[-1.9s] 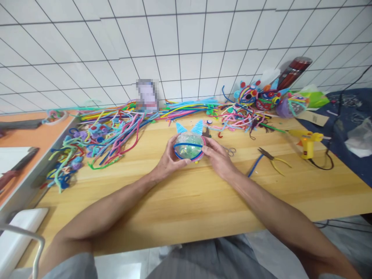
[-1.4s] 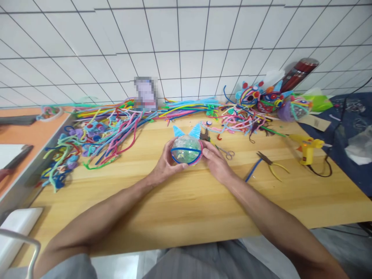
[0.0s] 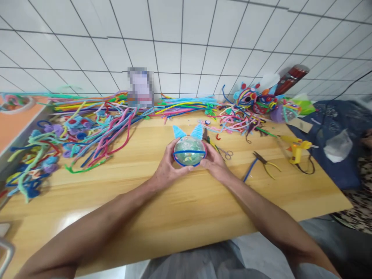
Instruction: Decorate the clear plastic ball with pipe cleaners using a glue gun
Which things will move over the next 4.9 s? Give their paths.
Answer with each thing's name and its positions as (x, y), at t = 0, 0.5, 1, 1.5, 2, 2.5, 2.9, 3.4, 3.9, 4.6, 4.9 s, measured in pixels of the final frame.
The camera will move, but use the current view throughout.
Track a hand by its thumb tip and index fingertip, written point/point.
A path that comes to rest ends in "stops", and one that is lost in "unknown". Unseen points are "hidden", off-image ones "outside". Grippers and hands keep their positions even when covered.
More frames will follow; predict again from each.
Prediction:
left hand: (194, 168)/(180, 139) (189, 166)/(178, 139) (188, 164)/(180, 137) (189, 160)/(182, 133) (189, 160)/(182, 134) (188, 159)/(183, 134) (188, 157)/(184, 135) (189, 160)/(182, 133) (184, 154)/(180, 134) (188, 160)/(184, 135) (188, 161)/(183, 135)
right hand: (200, 159)/(196, 141) (199, 162)/(196, 140) (201, 156)/(196, 141) (203, 153)/(198, 143) (203, 153)/(198, 143) (202, 153)/(198, 143) (201, 152)/(197, 144) (201, 153)/(199, 141) (206, 150)/(199, 143) stops

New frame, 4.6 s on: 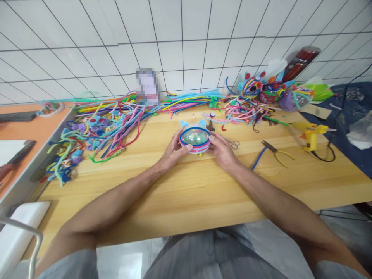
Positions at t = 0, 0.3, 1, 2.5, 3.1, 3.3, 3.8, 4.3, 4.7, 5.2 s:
clear plastic ball with blue ears: (195, 139) (195, 139) (193, 139) (199, 137) (168, 121) (175, 122) (182, 117) (183, 118) (203, 128) (210, 130)
left hand: (192, 146)/(188, 125) (193, 147)/(188, 125) (195, 149)/(186, 125) (196, 152)/(189, 123) (178, 129)/(160, 110) (184, 133)/(166, 110) (191, 130)/(172, 103) (191, 130)/(173, 105) (208, 141)/(201, 115) (210, 145)/(206, 115)
right hand: (208, 136)/(205, 133) (208, 135)/(205, 133) (206, 138)/(202, 133) (210, 136)/(206, 130) (218, 130)/(216, 126) (219, 141)/(216, 134) (207, 137)/(206, 131) (198, 132)/(198, 125) (212, 136)/(211, 130) (213, 143)/(214, 126)

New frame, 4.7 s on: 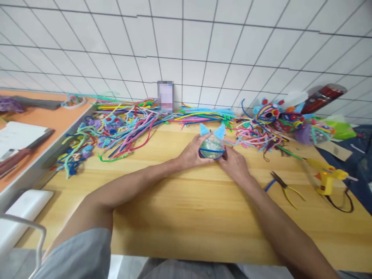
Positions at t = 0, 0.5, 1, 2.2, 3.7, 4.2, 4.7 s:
clear plastic ball with blue ears: (212, 146) (218, 150) stops
left hand: (214, 162)/(212, 134) (216, 166)/(218, 135) (198, 142)/(202, 131) (197, 129)/(195, 134) (199, 130)/(199, 134) stops
right hand: (219, 155)/(219, 149) (219, 164)/(223, 146) (226, 162)/(227, 156) (226, 163)/(226, 158) (227, 163)/(226, 162) (227, 163)/(227, 163) (227, 163)/(229, 165)

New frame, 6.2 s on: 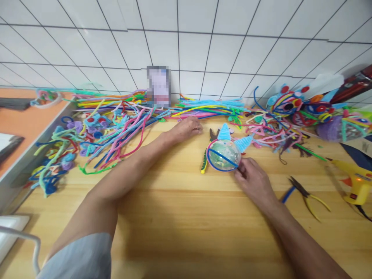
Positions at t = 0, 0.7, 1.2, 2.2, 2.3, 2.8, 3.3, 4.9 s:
left hand: (201, 131)/(201, 133) (200, 129)/(200, 133) (197, 123)/(201, 126) (209, 169)/(208, 142) (207, 168)/(208, 142) (205, 166)/(205, 143) (208, 168)/(205, 142) unknown
right hand: (236, 169)/(239, 173) (237, 169)/(239, 172) (237, 169)/(239, 172) (227, 167)/(233, 148) (227, 168)/(234, 144) (219, 166)/(234, 143) stops

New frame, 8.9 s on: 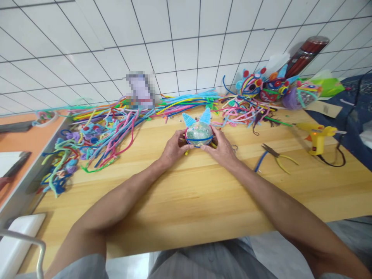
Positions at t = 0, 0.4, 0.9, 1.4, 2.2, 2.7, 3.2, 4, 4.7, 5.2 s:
yellow-handled needle-nose pliers: (278, 157) (278, 157) (278, 157) (278, 157) (278, 157) (278, 157) (278, 157) (279, 158) (286, 144) (286, 145)
short dark blue pipe cleaner: (260, 160) (260, 160) (260, 160) (260, 160) (260, 160) (260, 160) (260, 160) (260, 160) (260, 160) (242, 177)
left hand: (195, 145)/(188, 132) (195, 146)/(189, 133) (195, 146)/(189, 130) (195, 146)/(190, 130) (194, 146)/(188, 129) (183, 137)/(177, 121) (242, 219)/(230, 234) (232, 209)/(226, 216) (233, 206)/(227, 214) (228, 190)/(229, 178)
right hand: (202, 146)/(208, 124) (202, 146)/(208, 124) (200, 146)/(208, 124) (201, 145)/(208, 124) (219, 129)/(220, 115) (261, 170)/(246, 166) unknown

